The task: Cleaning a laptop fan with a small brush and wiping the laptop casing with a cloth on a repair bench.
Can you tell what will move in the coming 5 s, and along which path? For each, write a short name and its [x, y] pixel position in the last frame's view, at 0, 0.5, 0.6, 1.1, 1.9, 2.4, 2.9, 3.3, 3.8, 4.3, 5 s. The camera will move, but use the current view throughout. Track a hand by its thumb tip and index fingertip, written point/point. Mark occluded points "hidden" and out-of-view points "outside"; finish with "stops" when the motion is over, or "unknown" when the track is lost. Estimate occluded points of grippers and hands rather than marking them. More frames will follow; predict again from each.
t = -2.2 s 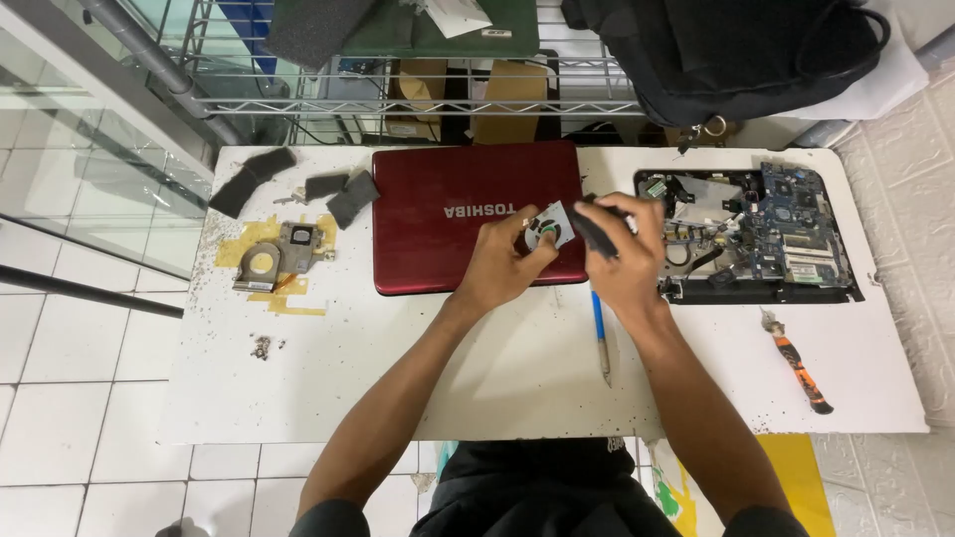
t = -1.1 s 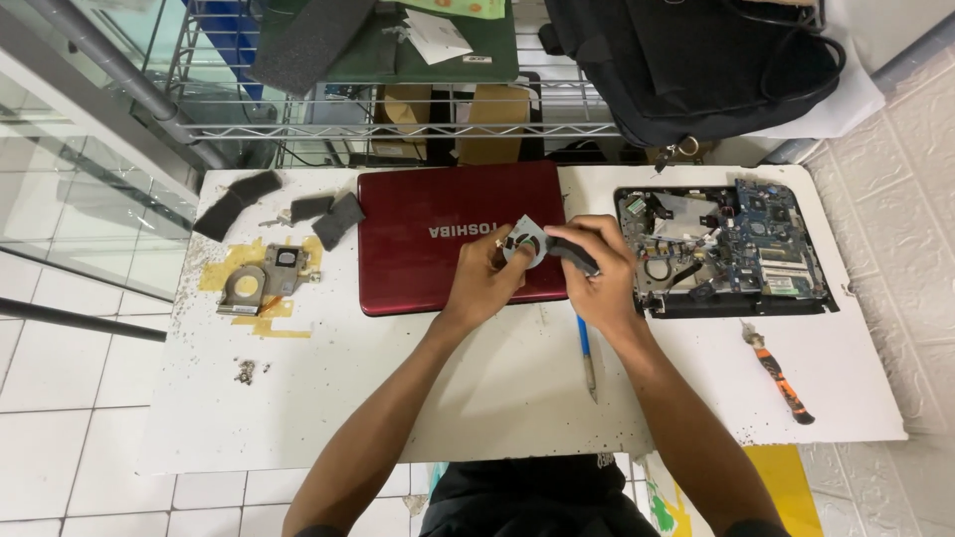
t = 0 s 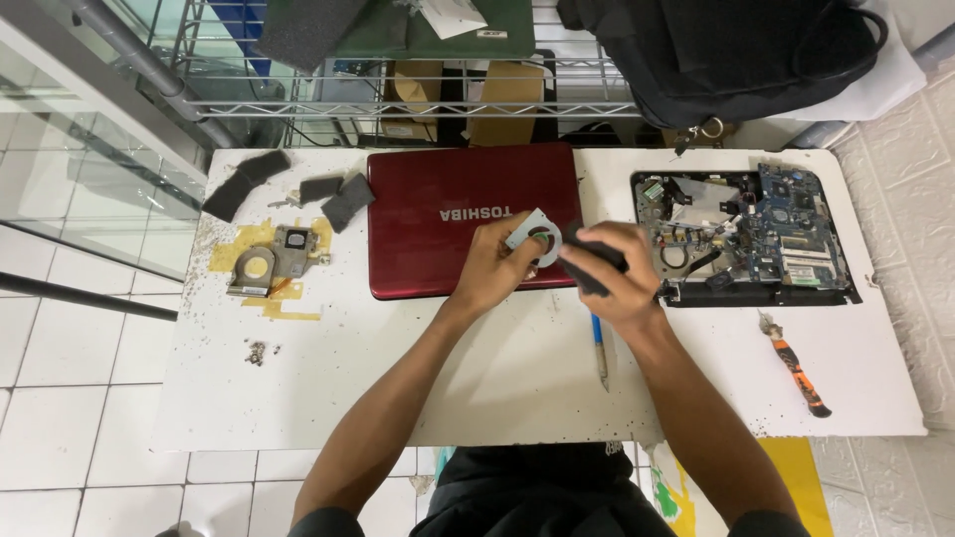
small grey laptop cooling fan: [536, 237] [538, 242] [535, 244] [536, 242] [531, 237] [526, 237] [532, 248] [536, 253] [523, 237] [538, 230] [558, 221]
black foam sponge piece: [591, 263] [602, 234] [582, 259] [597, 257] [593, 255] [580, 253] [579, 254] [583, 256] [578, 267] [605, 234] [604, 237]
left hand: [544, 241]/[550, 259] [548, 248]/[547, 266] [549, 250]/[545, 271] [548, 246]/[545, 269] [543, 238]/[537, 265] [540, 239]/[528, 263] [549, 251]/[531, 272] [555, 257]/[536, 278] [533, 240]/[520, 266] [549, 239]/[544, 228] [563, 237]/[556, 188]
right hand: [579, 246]/[560, 251] [594, 223]/[574, 229] [567, 242]/[552, 252] [587, 236]/[571, 242] [570, 242]/[565, 241] [563, 240]/[554, 237] [566, 240]/[557, 238] [571, 240]/[558, 243] [557, 252]/[549, 256] [591, 208]/[581, 216] [573, 220]/[574, 225]

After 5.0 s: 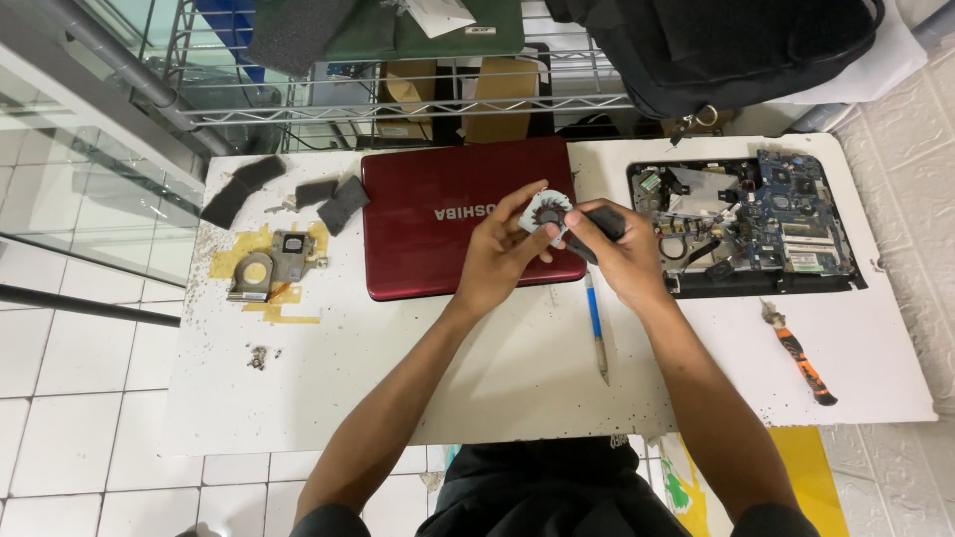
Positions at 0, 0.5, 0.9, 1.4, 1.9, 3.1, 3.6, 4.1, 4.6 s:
small grey laptop cooling fan: [548, 216] [544, 216] [548, 222] [537, 213] [531, 212] [533, 199] [532, 205] [525, 197] [515, 191]
black foam sponge piece: [594, 231] [601, 217] [587, 226] [585, 235] [584, 250] [552, 245] [560, 242] [591, 229] [587, 243]
left hand: [553, 232]/[545, 183] [553, 230]/[542, 198] [558, 239]/[550, 207] [542, 220]/[537, 200] [521, 199]/[533, 194] [512, 210]/[520, 166] [516, 218]/[520, 176] [508, 213]/[513, 166] [497, 204]/[501, 159]
right hand: [562, 215]/[564, 220] [601, 200]/[586, 193] [585, 215]/[568, 208] [586, 216]/[571, 214] [590, 226]/[570, 227] [559, 226]/[541, 215] [561, 223]/[547, 213] [584, 215]/[596, 211] [590, 330]/[608, 337]

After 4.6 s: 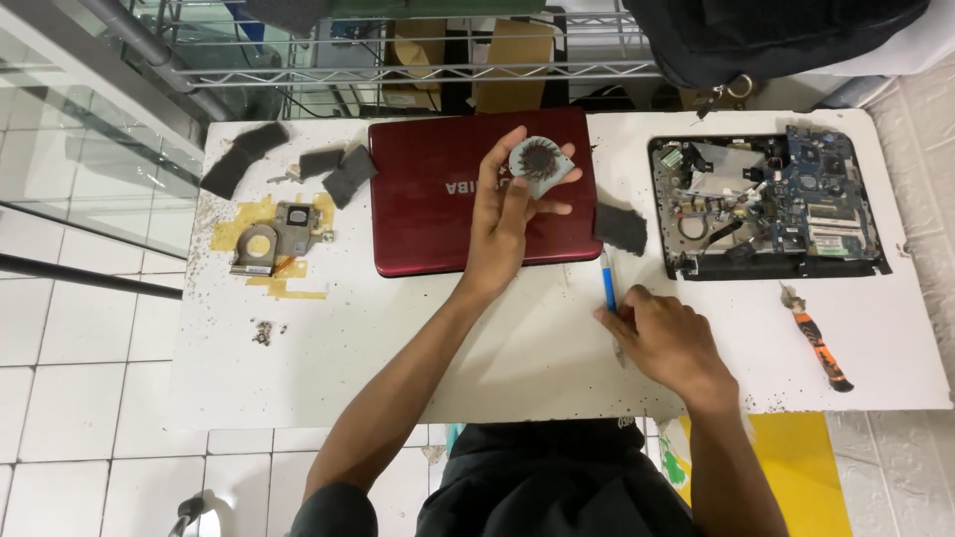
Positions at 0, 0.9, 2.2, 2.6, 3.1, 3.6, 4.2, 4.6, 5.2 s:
small grey laptop cooling fan: [539, 164] [535, 162] [533, 178] [536, 180] stops
small blue-handled brush tool: [610, 301] [673, 210] [605, 262] [599, 262] stops
left hand: [518, 178]/[524, 129] [523, 172]/[520, 124] [536, 175]/[525, 145] [531, 173]/[526, 149] [538, 176]/[530, 149] [538, 174]/[533, 149] stops
right hand: [608, 313]/[626, 320] [632, 191]/[641, 187] [576, 233]/[576, 234] stops

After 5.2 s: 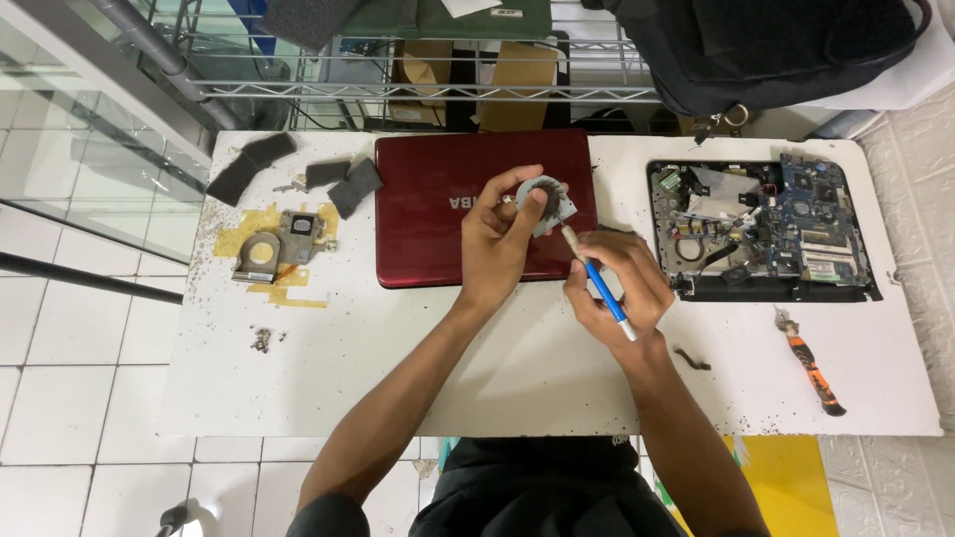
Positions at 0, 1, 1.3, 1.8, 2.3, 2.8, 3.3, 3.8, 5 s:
left hand: [545, 190]/[543, 165] [542, 193]/[549, 169] [541, 192]/[548, 168] [512, 185]/[546, 168] stops

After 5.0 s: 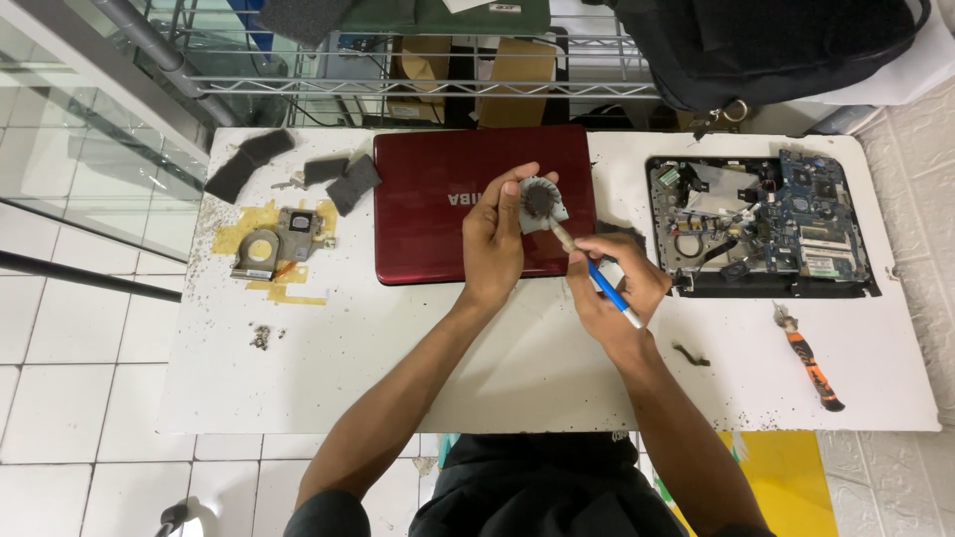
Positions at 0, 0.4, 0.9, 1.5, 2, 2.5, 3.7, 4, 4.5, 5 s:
left hand: [508, 184]/[538, 167] [506, 188]/[536, 168] [504, 194]/[528, 167] [524, 197]/[546, 168] [523, 202]/[538, 164] stops

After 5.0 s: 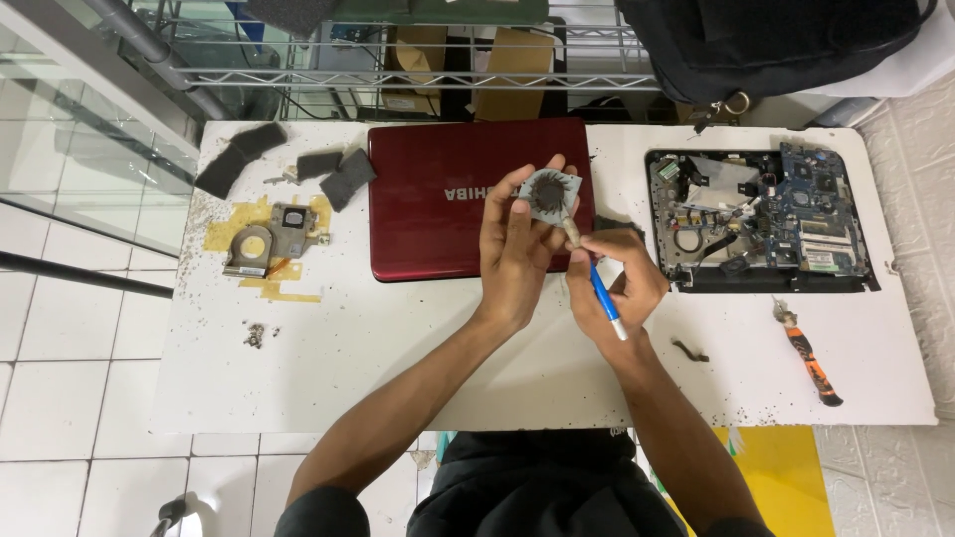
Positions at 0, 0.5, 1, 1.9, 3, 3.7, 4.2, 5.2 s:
small blue-handled brush tool: [594, 277] [592, 279] [597, 276] [603, 279] [612, 293] [617, 283] stops
left hand: [518, 203]/[530, 168] [519, 201]/[532, 166] [521, 200]/[536, 162] [520, 192]/[543, 160] [526, 182]/[537, 152] [526, 174]/[565, 169] [583, 279]/[570, 152] [567, 251]/[577, 167]
right hand: [576, 238]/[577, 240] [572, 241]/[573, 243] [580, 240]/[581, 239] [582, 242]/[585, 245] [588, 263]/[593, 262] [592, 253]/[597, 247] [588, 245]/[588, 245] [597, 247]/[597, 247]

